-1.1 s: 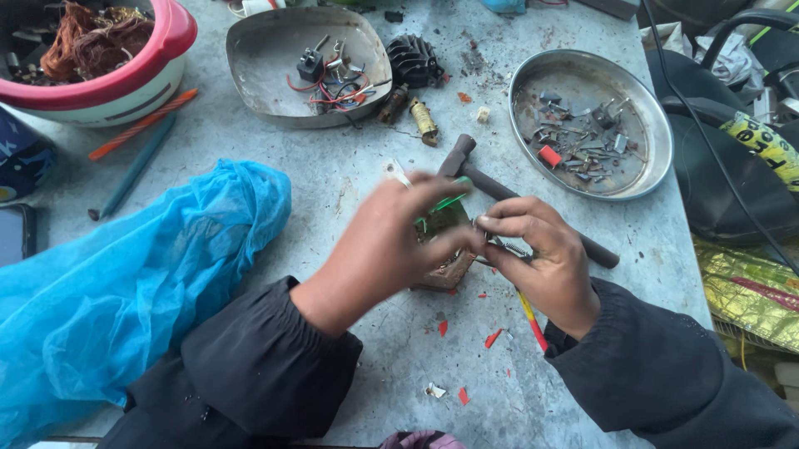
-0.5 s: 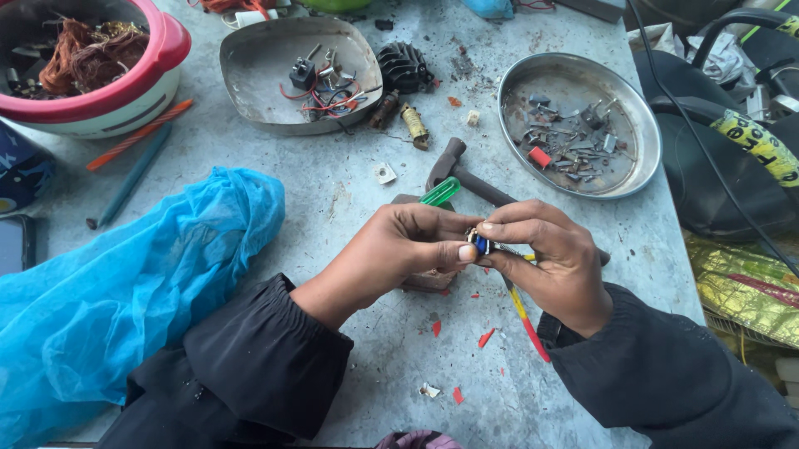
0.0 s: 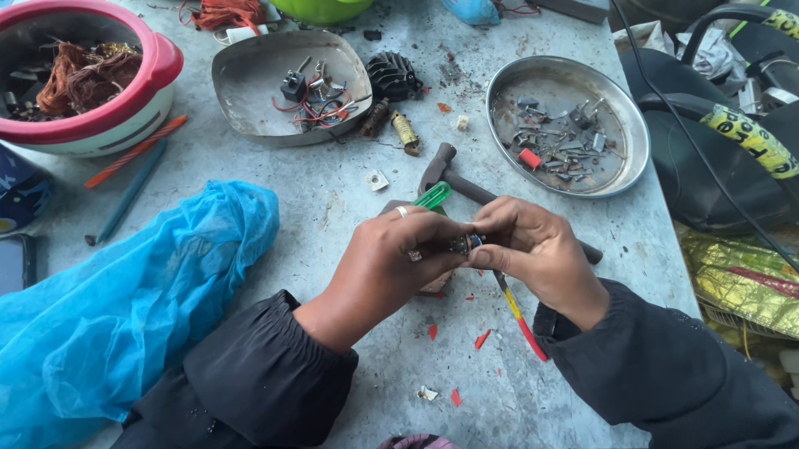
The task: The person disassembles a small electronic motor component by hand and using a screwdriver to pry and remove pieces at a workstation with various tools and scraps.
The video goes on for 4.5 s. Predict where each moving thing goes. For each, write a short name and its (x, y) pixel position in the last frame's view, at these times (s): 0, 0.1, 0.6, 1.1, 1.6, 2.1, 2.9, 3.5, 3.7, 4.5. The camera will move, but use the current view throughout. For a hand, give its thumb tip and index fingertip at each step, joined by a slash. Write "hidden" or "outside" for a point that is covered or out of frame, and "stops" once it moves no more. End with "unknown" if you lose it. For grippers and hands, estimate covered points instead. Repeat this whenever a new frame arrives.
small blue and metal motor component: (471, 243) (472, 243) (474, 238) (479, 226) (465, 230) hidden hidden hidden (440, 234) (440, 237)
small white square component plate: hidden hidden hidden (448, 214) (439, 210) (456, 238) (462, 244) (486, 276) (486, 278) (484, 285)
left hand: (463, 263)/(465, 230) (465, 264)/(471, 229) (470, 256)/(475, 225) (450, 226)/(458, 193) (437, 223)/(450, 191) (447, 250)/(453, 220) (458, 260)/(465, 228) (441, 241)/(452, 214) (433, 233)/(442, 208) (426, 260)/(442, 228)
right hand: (478, 257)/(475, 231) (484, 257)/(481, 235) (485, 250)/(482, 237) (498, 220)/(480, 210) (469, 247)/(458, 210) (472, 257)/(480, 228) (482, 258)/(479, 224) (470, 244)/(461, 230) (490, 254)/(479, 237) (497, 305)/(480, 276)

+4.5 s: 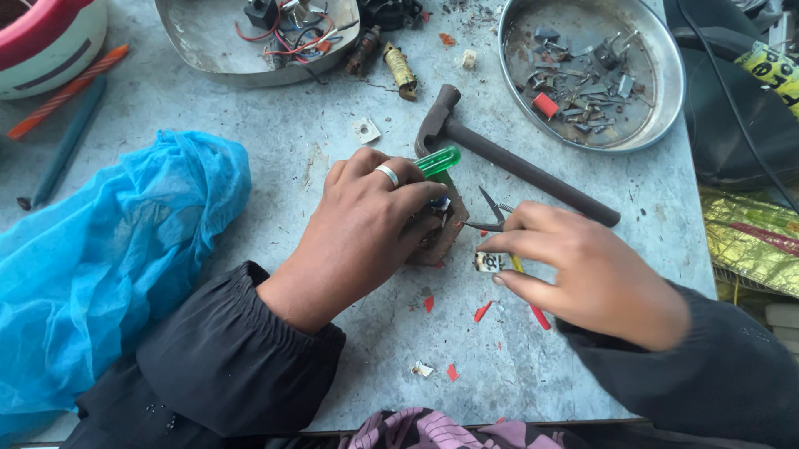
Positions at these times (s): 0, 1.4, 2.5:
small blue and metal motor component: (439, 205) (489, 236) (500, 219)
small white square component plate: (489, 262) (542, 229) hidden
left hand: (423, 231)/(442, 194) (470, 249)/(490, 217) (472, 240)/(482, 217)
right hand: (502, 283)/(484, 250) (495, 257)/(507, 222) (519, 226)/(495, 205)

